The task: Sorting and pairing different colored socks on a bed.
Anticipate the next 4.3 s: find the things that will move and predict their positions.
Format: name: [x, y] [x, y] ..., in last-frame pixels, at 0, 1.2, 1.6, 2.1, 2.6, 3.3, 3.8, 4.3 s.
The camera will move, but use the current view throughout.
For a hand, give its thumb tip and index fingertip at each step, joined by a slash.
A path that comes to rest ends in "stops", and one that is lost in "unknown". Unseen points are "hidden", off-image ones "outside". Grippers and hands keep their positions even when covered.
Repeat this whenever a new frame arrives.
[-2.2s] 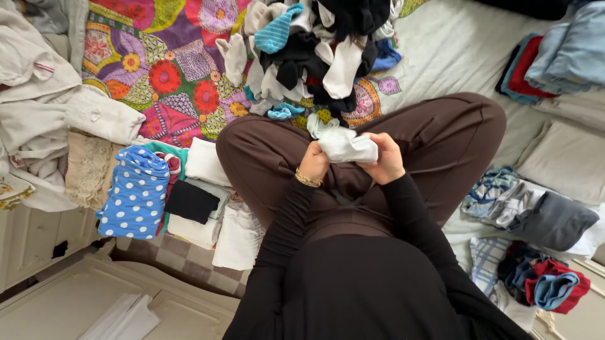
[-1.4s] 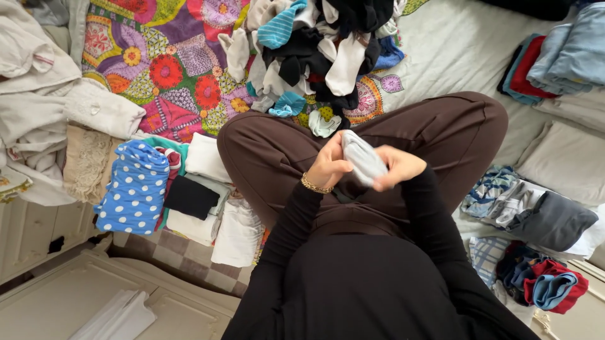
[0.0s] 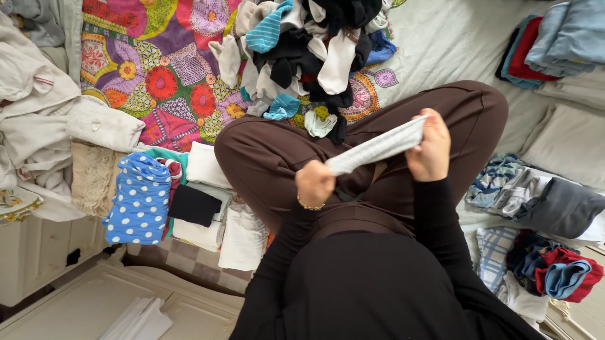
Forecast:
light grey ribbed sock: [376, 148] [493, 132] [496, 134] [482, 127] [493, 129] stops
turquoise striped sock: [268, 29] [268, 29] [268, 29] [268, 29] [268, 29] [287, 49] [425, 135] [448, 151]
left hand: [333, 170]/[330, 172] [435, 143]/[433, 121] [437, 136]/[445, 126] [432, 113]/[437, 99] [409, 109]/[405, 89] [282, 51]/[283, 42] [410, 142]/[405, 124] [417, 140]/[424, 141]
right hand: [431, 113]/[424, 113] [505, 141]/[519, 133] [506, 134]/[513, 136] [526, 119]/[529, 125] [467, 141]/[473, 139] [375, 153]/[381, 138] [459, 132]/[451, 126] [490, 150]/[488, 153]

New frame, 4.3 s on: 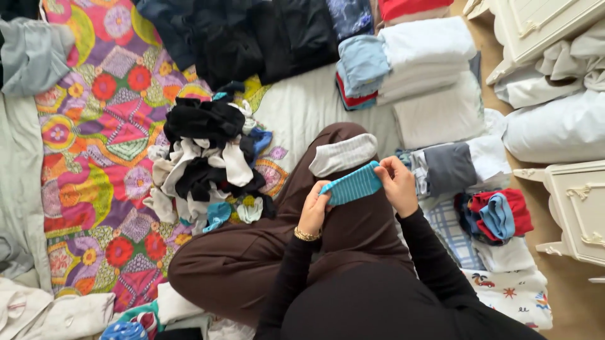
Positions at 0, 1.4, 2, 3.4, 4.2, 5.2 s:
turquoise striped sock: [353, 185] [350, 191] [361, 196] [368, 184] stops
turquoise striped sock: [217, 215] [217, 215] [217, 215] [290, 198] [347, 201] [330, 202]
left hand: [329, 192]/[334, 189] [333, 185]/[326, 173] [340, 202]/[339, 198] [282, 197]/[278, 185] [325, 206]/[320, 210] [321, 220]/[330, 204]
right hand: [376, 166]/[381, 168] [374, 190]/[371, 147] [403, 198]/[384, 152] [318, 234]/[315, 180] [377, 186]/[375, 180] [348, 221]/[338, 208]

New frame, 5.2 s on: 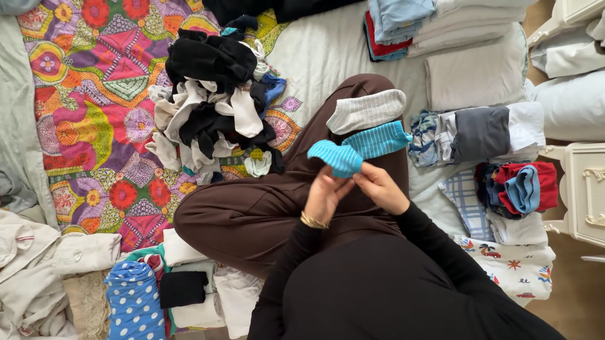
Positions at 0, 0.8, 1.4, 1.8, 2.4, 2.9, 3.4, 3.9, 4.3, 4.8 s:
turquoise striped sock: [337, 158] [338, 165] [339, 163] [343, 176] [378, 144] [389, 141] stops
white sock with brown cuff: [246, 112] [246, 112] [246, 112] [246, 112] [246, 112] [246, 112] [240, 118] [212, 238] [215, 241] [218, 239]
plain beige sock: hidden hidden hidden hidden hidden hidden hidden [132, 159] [132, 159] [197, 144]
left hand: [326, 176]/[336, 159] [356, 205]/[350, 202] [321, 173]/[321, 157] [309, 162]/[316, 169] [346, 143]/[340, 146] [319, 152]/[300, 148] [256, 159]/[243, 157] [204, 245]/[194, 237] [204, 259]/[189, 265] [214, 222]/[196, 219]
right hand: [354, 179]/[345, 165] [363, 173]/[336, 173] [353, 181]/[332, 169] [357, 195]/[351, 182] [402, 140]/[404, 127] [367, 149]/[369, 144] [252, 126]/[249, 120] [225, 219]/[219, 226] [169, 152]/[147, 140] [229, 155]/[216, 141]

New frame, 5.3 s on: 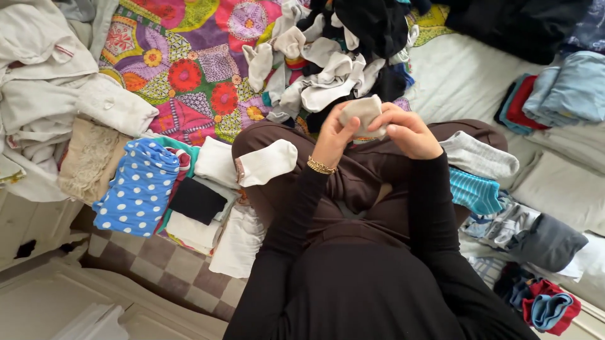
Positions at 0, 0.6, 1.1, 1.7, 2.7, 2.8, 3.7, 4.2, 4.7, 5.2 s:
plain beige sock: [362, 114] [397, 119] stops
white sock with black frilled cuff: [331, 90] [331, 90] [364, 74] [345, 175] [277, 193] stops
white sock with black frilled cuff: hidden [369, 73] [369, 73] [369, 73] [378, 96] [373, 101] [299, 225] [264, 201] [280, 190] [280, 190]
black fabric bundle: [373, 25] [373, 25] [373, 25] [373, 25] [373, 25] [373, 25] [373, 25] [373, 25] [373, 25] [366, 10]
left hand: [355, 120]/[358, 102] [364, 149]/[358, 134] [349, 154]/[345, 136] [317, 194]/[322, 187] [236, 205]/[221, 207] [229, 202]/[210, 207] [285, 214]/[287, 207] [205, 205]/[223, 189] [239, 185]/[224, 178] [273, 170]/[266, 162]
right hand: [389, 130]/[374, 128] [420, 109]/[423, 102] [373, 79]/[375, 71] [374, 157]/[384, 129] [398, 83]/[395, 86] [398, 91]/[393, 94] [311, 229]/[299, 216] [277, 194]/[279, 188] [297, 128]/[298, 97] [370, 39]/[378, 36]

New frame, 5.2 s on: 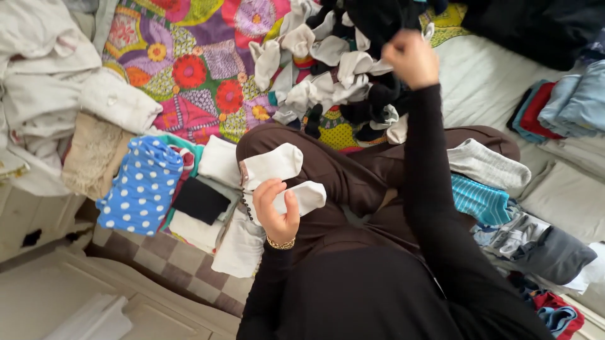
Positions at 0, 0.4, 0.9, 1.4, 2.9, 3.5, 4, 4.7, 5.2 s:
beige sock with brown stripes: hidden [382, 17] [396, 15] [339, 124] [306, 241] [303, 236] stops
beige sock with brown stripes: [298, 41] [298, 41] [298, 41] [298, 41] hidden [292, 44] [339, 150] [268, 201] [302, 235]
black fabric bundle: [380, 21] [424, 95] stops
navy sock with orange band: hidden [356, 80] [380, 65] [404, 49] stops
left hand: [288, 190]/[281, 183] [305, 182]/[302, 175] [300, 188]/[299, 183] [290, 199]/[282, 178] [282, 245]/[276, 245] [259, 253]/[245, 247] [348, 188]/[296, 151] [227, 224]/[233, 211] [278, 245]/[271, 236]
right hand: [384, 51]/[392, 48] [373, 85]/[362, 79] [403, 14]/[407, 7] [373, 106]/[361, 97] [326, 236]/[332, 234] [298, 69]/[294, 60] [341, 143]/[324, 118] [304, 187]/[304, 192] [331, 229]/[332, 230]

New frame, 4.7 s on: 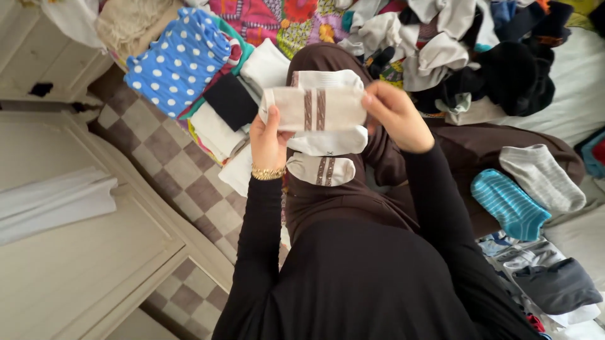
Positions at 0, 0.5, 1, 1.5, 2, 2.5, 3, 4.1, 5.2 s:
white sock with brown cuff: [327, 80] [327, 80] [327, 80] [327, 80] [327, 80] [327, 80] hidden [333, 95] [384, 85]
beige sock with brown stripes: [314, 109] [322, 167] stops
white sock with brown cuff: hidden hidden hidden outside outside [420, 47] [340, 82] [333, 77] [396, 72]
left hand: [269, 107]/[279, 100] [299, 162]/[295, 152] [270, 125]/[253, 130] [265, 106]/[253, 105] [318, 86]/[308, 74] [363, 115]/[354, 89] [306, 90]/[300, 81] [296, 76]/[293, 80] [375, 88]/[382, 69]
right hand: [365, 100]/[361, 107] [357, 168]/[357, 172] [415, 53]/[419, 54] outside outside [440, 35]/[455, 7] [381, 71]/[376, 61] [373, 65]/[366, 88] [392, 99]/[399, 77]

